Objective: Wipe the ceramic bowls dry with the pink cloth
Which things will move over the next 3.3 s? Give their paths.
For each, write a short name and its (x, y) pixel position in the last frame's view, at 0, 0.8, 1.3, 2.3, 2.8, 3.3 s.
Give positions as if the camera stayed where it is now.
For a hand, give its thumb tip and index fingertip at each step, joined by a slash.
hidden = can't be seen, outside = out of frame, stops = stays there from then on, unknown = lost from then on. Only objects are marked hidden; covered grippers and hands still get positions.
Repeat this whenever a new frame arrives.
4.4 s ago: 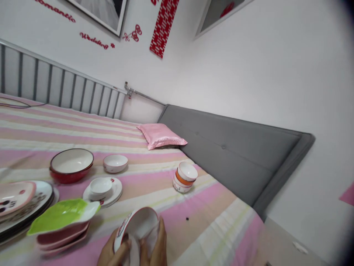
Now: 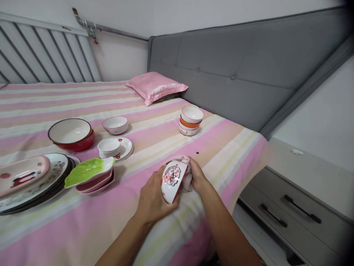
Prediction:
white ceramic bowl with red pattern: (173, 180) (158, 184) (167, 180) (158, 184) (165, 178) (168, 177)
pink cloth: hidden (156, 178) (171, 170) (166, 177) (177, 167) (180, 169)
left hand: (174, 195)/(168, 166) (168, 189)/(165, 176) (177, 192)/(167, 169) (167, 186)/(159, 170) (172, 189)/(161, 165) (171, 188)/(163, 168)

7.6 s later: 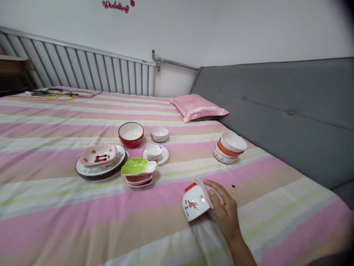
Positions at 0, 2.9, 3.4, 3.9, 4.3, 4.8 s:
right hand: (211, 191)/(206, 183) (214, 189)/(207, 181) (213, 189)/(207, 181) (214, 189)/(208, 181) (214, 188)/(208, 180) (218, 188)/(211, 182)

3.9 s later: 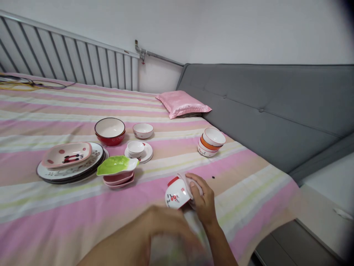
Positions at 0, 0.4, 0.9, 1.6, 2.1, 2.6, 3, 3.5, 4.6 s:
pink cloth: (191, 188) (192, 188) (194, 191) (183, 193) (192, 189) (188, 190) (189, 189) (196, 190) (196, 192)
left hand: outside/(197, 219) (178, 223)/(172, 177) (179, 209)/(179, 184) (179, 206)/(176, 187) (178, 215)/(177, 181) (180, 206)/(175, 185) (180, 216)/(176, 180) (182, 206)/(179, 182) (181, 210)/(179, 179)
right hand: (193, 183)/(187, 176) (193, 182)/(188, 175) (196, 182)/(190, 176) (182, 195)/(178, 182) (190, 188)/(186, 178) (187, 192)/(181, 180) (187, 189)/(182, 179) (196, 185)/(190, 177) (196, 186)/(190, 177)

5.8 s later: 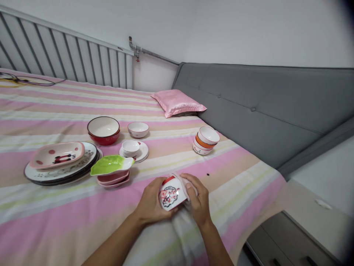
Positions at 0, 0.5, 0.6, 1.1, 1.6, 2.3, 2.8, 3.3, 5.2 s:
white ceramic bowl with red pattern: (173, 193) (172, 192) (172, 193) (173, 194) (168, 194) (173, 194) (179, 192) (170, 187) (190, 167)
pink cloth: (189, 189) (187, 188) (187, 188) (189, 189) (174, 192) (185, 188) (191, 205) hidden (180, 196)
left hand: (177, 206)/(173, 182) (176, 220)/(173, 177) (173, 222)/(172, 177) (176, 209)/(174, 182) (174, 203)/(173, 188) (173, 205)/(172, 190) (173, 209)/(175, 186) (169, 189)/(166, 179) (163, 176)/(166, 173)
right hand: (189, 184)/(182, 176) (186, 185)/(180, 176) (187, 184)/(181, 176) (189, 185)/(182, 177) (171, 195)/(167, 184) (181, 184)/(177, 177) (192, 177)/(184, 175) unknown

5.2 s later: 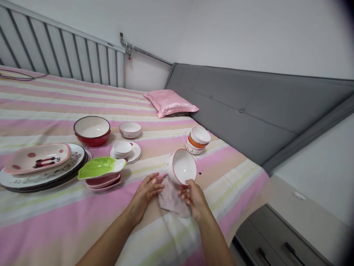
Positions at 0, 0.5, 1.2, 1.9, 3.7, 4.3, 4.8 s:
white ceramic bowl with red pattern: (183, 167) (213, 161) (210, 160) stops
pink cloth: (173, 199) (173, 199) (173, 199) (173, 199) (170, 186) (171, 188) (185, 185)
white ceramic bowl with red pattern: (130, 130) (130, 130) (130, 130) (130, 130) (134, 127) (171, 117) (162, 173)
left hand: (156, 178)/(159, 175) (158, 179)/(162, 178) (158, 179)/(162, 179) (157, 181)/(155, 173) (147, 131)/(139, 133) (172, 128)/(168, 126) (163, 164)/(163, 164)
right hand: (185, 181)/(181, 187) (213, 170)/(209, 171) (213, 164)/(207, 168) (202, 164)/(200, 170) (163, 192)/(168, 178) (166, 192)/(166, 180) (197, 175)/(186, 171)

